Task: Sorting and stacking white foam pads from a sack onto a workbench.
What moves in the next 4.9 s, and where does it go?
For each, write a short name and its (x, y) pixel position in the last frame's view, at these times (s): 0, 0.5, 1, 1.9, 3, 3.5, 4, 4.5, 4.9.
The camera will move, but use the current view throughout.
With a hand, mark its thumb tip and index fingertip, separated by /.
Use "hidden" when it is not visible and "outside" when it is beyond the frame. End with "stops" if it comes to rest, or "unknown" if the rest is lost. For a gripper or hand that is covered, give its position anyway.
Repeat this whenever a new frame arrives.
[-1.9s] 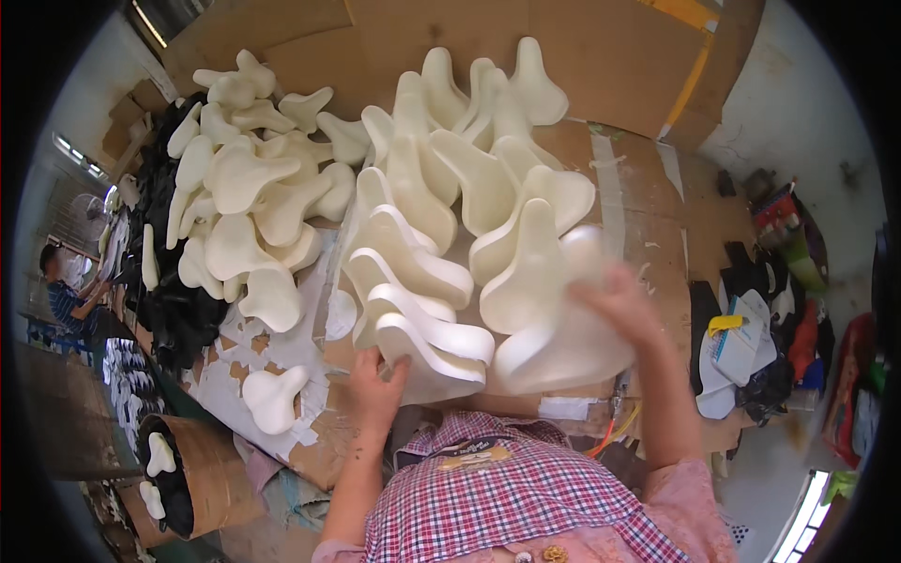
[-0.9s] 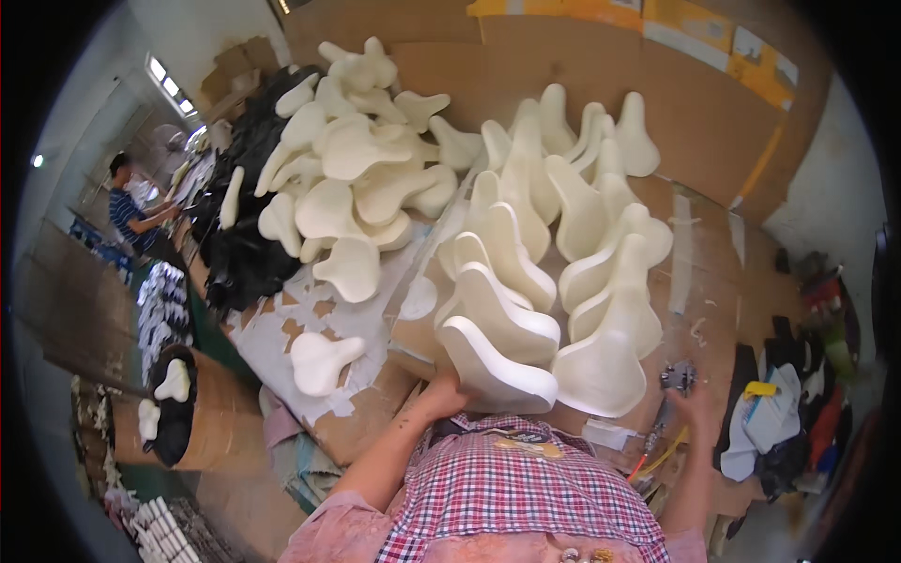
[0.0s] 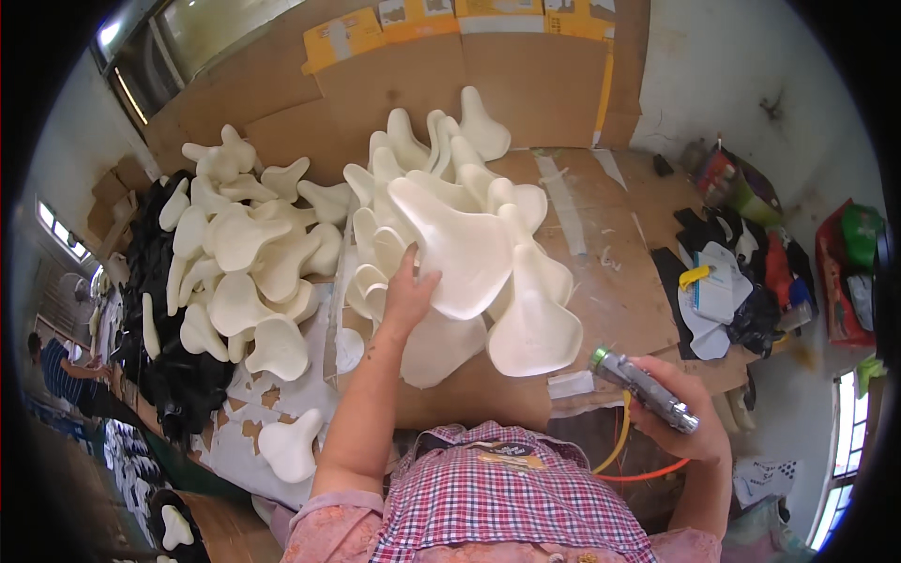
metal spray gun: (645, 390) (665, 382) (612, 411) (564, 461) (560, 448) (573, 368) (563, 337) (502, 378) (483, 364)
white foam saddle pad: (458, 253) (449, 255) (244, 253) (244, 253) (244, 253) hidden hidden hidden hidden
white foam saddle pad: (439, 349) (439, 349) (430, 336) (184, 249) (260, 391) stops
white foam saddle pad: hidden hidden hidden (427, 273) (424, 287) (195, 232) (235, 332) stops
white foam saddle pad: hidden hidden hidden (370, 275) (370, 275) (391, 274) (298, 265) (274, 268) (274, 268)
white foam saddle pad: hidden hidden hidden hidden (341, 229) (341, 229) (341, 229) (364, 250) (147, 264)
left hand: (434, 274)/(415, 245) (422, 268)/(404, 248) (409, 373)/(393, 348) (361, 348)/(345, 322) (403, 309)/(395, 294) (354, 297)/(340, 287) (289, 290)/(283, 285) (395, 277)/(385, 264) (203, 297)/(203, 293)
right hand: (639, 417)/(636, 363) (655, 415)/(656, 363) (602, 451)/(602, 391) (552, 490)/(553, 443) (540, 465)/(549, 423) (546, 410)/(554, 352) (533, 374)/(547, 316) (483, 410)/(489, 363) (475, 393)/(472, 351)

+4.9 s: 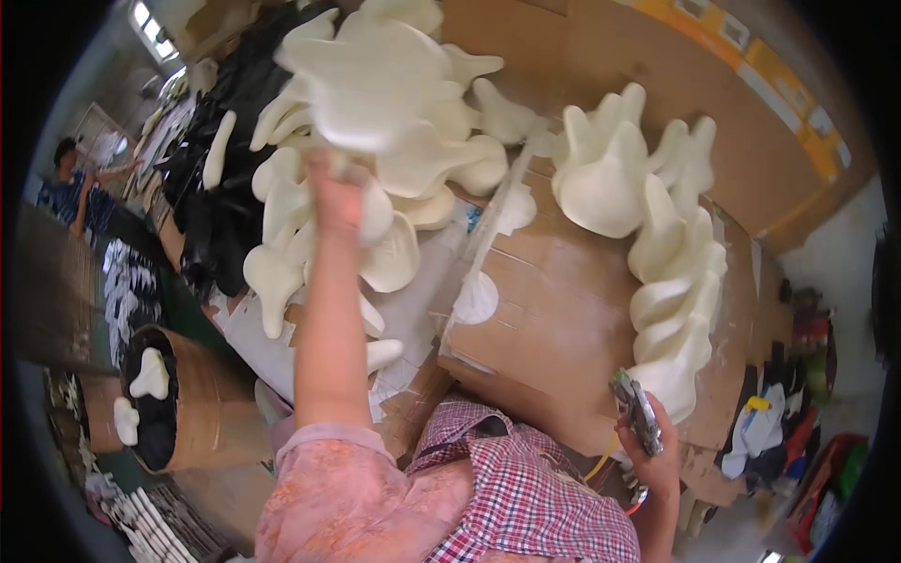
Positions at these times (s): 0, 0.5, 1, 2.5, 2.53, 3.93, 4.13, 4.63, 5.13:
metal spray gun: (638, 411) (689, 542) (706, 534) (733, 501) (737, 498) (756, 439) (763, 440) (762, 413) (726, 412)
white foam saddle pad: (669, 377) (669, 377) (652, 384) hidden hidden hidden hidden hidden hidden
white foam saddle pad: (656, 230) (656, 230) (656, 230) (656, 230) (656, 230) (656, 230) (649, 238) (620, 196) hidden
white foam saddle pad: hidden hidden hidden hidden hidden (711, 226) (711, 226) (711, 226) (705, 244)
left hand: (334, 158)/(329, 149) (599, 357)/(602, 329) (593, 369)/(594, 335) (620, 282)/(619, 254) (618, 284)/(618, 259) (591, 211)/(576, 195) (618, 253)/(612, 234) (577, 211)/(572, 195) (655, 237)/(652, 223)
right hand: (621, 435)/(638, 395) (670, 555)/(694, 525) (691, 548)/(713, 520) (720, 516)/(738, 487) (724, 511)/(741, 483) (741, 460)/(757, 427) (744, 463)/(764, 426) (747, 426)/(763, 399) (716, 424)/(728, 399)

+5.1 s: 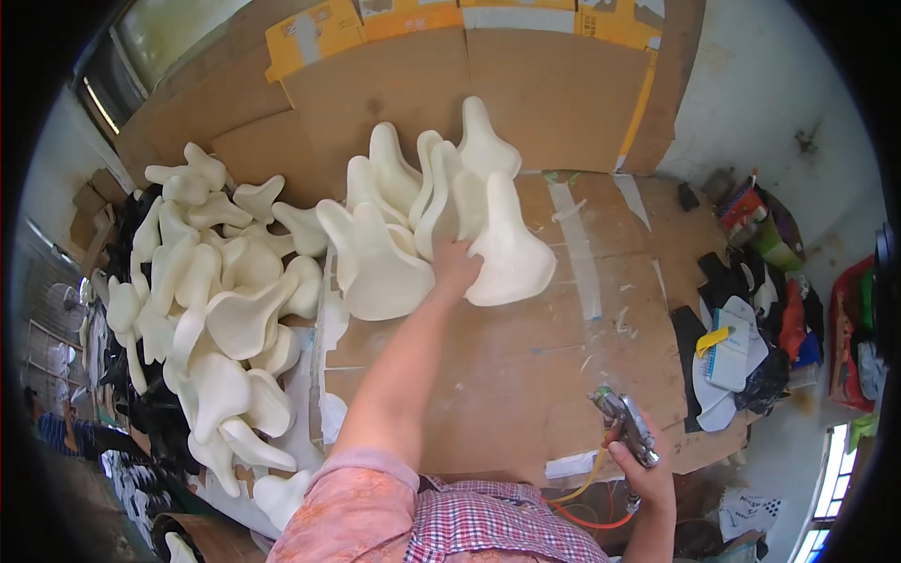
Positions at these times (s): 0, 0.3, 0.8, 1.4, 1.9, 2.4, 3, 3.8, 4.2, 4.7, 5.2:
metal spray gun: (626, 425) (581, 447) (581, 469) (607, 390) (545, 416) (574, 402) (595, 376) (547, 402) (494, 367) (501, 312) (568, 306)
white foam saddle pad: (507, 253) (331, 225) hidden hidden hidden hidden hidden hidden hidden hidden hidden
white foam saddle pad: (458, 204) (458, 204) (458, 204) (454, 214) (216, 148) hidden hidden hidden hidden hidden hidden
white foam saddle pad: (338, 236) (338, 236) (338, 236) (338, 236) (338, 236) (387, 254) hidden hidden hidden hidden hidden
white foam saddle pad: hidden hidden (342, 193) (342, 193) (342, 193) (342, 193) (342, 193) (314, 181) hidden hidden hidden
white foam saddle pad: hidden hidden (364, 162) (364, 162) (364, 162) (364, 162) (364, 162) (364, 162) (364, 162) (278, 195) hidden
left hand: (478, 264)/(471, 249) (316, 262)/(322, 253) (382, 280)/(369, 257) (437, 238)/(422, 223) (223, 214)/(236, 207) (372, 270)/(364, 265) (429, 206)/(426, 201) (299, 219)/(307, 212) (336, 225)/(328, 217) (318, 247)/(312, 238) (381, 209)/(368, 192)
right hand: (613, 448)/(625, 408) (566, 474)/(576, 427) (559, 490)/(586, 439) (596, 416)/(605, 380) (531, 445)/(545, 394) (545, 433)/(571, 374) (576, 399)/(590, 365) (523, 440)/(550, 381) (463, 401)/(487, 346) (467, 346)/(504, 291) (542, 328)/(578, 293)

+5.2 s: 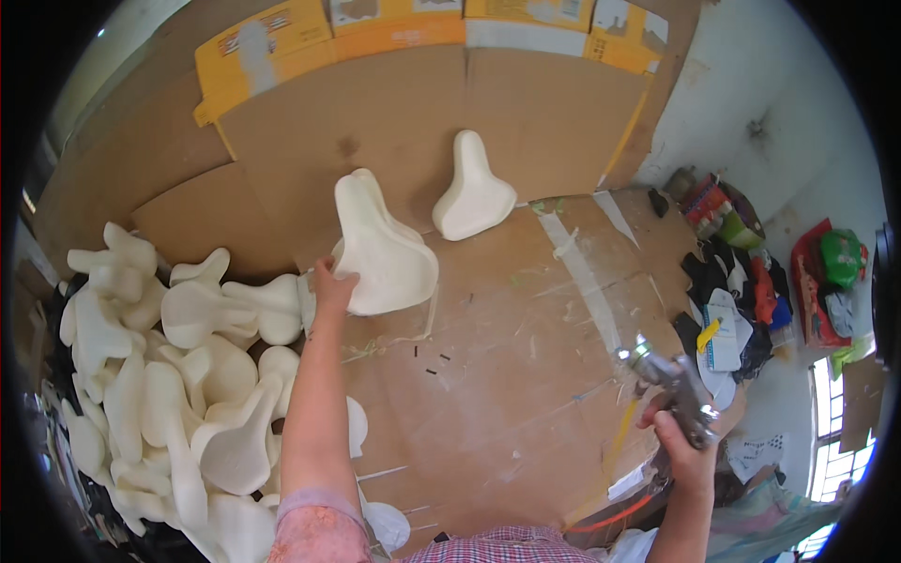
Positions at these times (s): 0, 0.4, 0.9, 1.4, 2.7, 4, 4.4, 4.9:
metal spray gun: (676, 390) (664, 368) (630, 387) (634, 390) (525, 421) (607, 438) (654, 417) (674, 384)
white foam saddle pad: (383, 258) (415, 276) (519, 212) (111, 285) hidden hidden hidden hidden
white foam saddle pad: hidden (398, 226) (398, 226) (398, 226) (264, 344) hidden hidden hidden
white foam saddle pad: (472, 194) (472, 194) (472, 171) (159, 260) hidden hidden hidden hidden
left hand: (365, 276)/(341, 255) (373, 305)/(363, 273) (486, 236)/(465, 210) (159, 323)/(154, 322) (300, 349)/(267, 356) (441, 478)/(393, 450) (471, 418)/(432, 397) (461, 429)/(452, 430)
right hand: (663, 419)/(676, 372) (647, 395)/(654, 362) (615, 416)/(620, 384) (611, 430)/(620, 376) (529, 437)/(526, 402) (605, 443)/(597, 415) (643, 430)/(639, 403) (668, 395)/(672, 369)

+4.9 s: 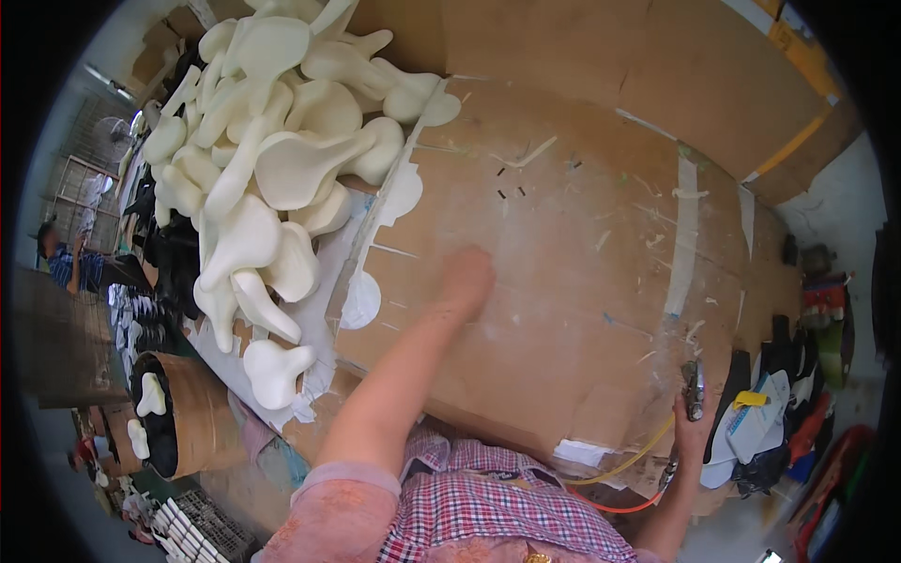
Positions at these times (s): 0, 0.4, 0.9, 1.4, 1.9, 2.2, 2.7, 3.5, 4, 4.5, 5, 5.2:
metal spray gun: (693, 390) (679, 395) (685, 399) (693, 364) (592, 466) hidden hidden hidden hidden hidden hidden hidden
green striped woven sack: (274, 455) (274, 455) (274, 455) (274, 455) (274, 455) (274, 455) (302, 465) (282, 484) (300, 456) (308, 450) (305, 462) (316, 450)
bunch of white foam saddle pads: hidden hidden hidden hidden hidden hidden hidden (279, 495) (279, 495) (279, 495) (279, 495) (296, 479)
left hand: (486, 268)/(478, 265) (479, 269)/(475, 272) (491, 287)/(483, 289) (474, 355)/(468, 360) (344, 429)/(354, 418) (316, 469)/(316, 465) (346, 484)/(344, 487) (267, 530)/(266, 529) (304, 462)/(305, 459) (299, 446)/(292, 439) (336, 452)/(332, 447) (348, 461)/(351, 455)
right hand: (679, 402)/(700, 380) (666, 403)/(687, 379) (675, 409)/(695, 386) (681, 372)/(703, 352) (421, 422)/(414, 394) (321, 479)/(309, 463) (316, 482)/(315, 483) (291, 460)/(290, 459) (259, 396)/(248, 380) (257, 397)/(252, 391) (263, 401)/(262, 396) (297, 414)/(291, 400)

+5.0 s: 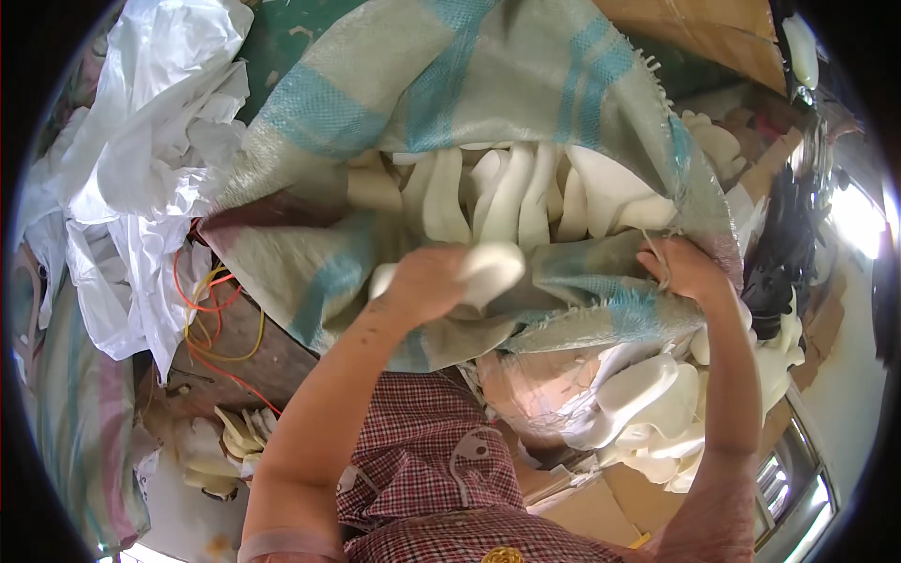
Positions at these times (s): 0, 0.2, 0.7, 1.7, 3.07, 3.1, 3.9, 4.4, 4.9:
green striped woven sack: (479, 183) (529, 480) stops
bunch of white foam saddle pads: (500, 197) (485, 204) (469, 181) hidden (556, 539) (556, 538) (556, 531) (558, 526) (552, 523)
white foam saddle pad: hidden hidden hidden hidden (578, 534) (578, 534) (578, 534) (603, 519) hidden
left hand: (456, 285)/(463, 259) (411, 247)/(412, 234) (426, 193)/(427, 162) (384, 546)/(293, 510) (553, 517)/(571, 515) (553, 518)/(571, 515) (543, 510)/(565, 503) (539, 505)/(565, 499) (562, 493)/(576, 491)
right hand: (638, 266)/(640, 249) (554, 217)/(568, 195) (515, 165)/(559, 150) unknown

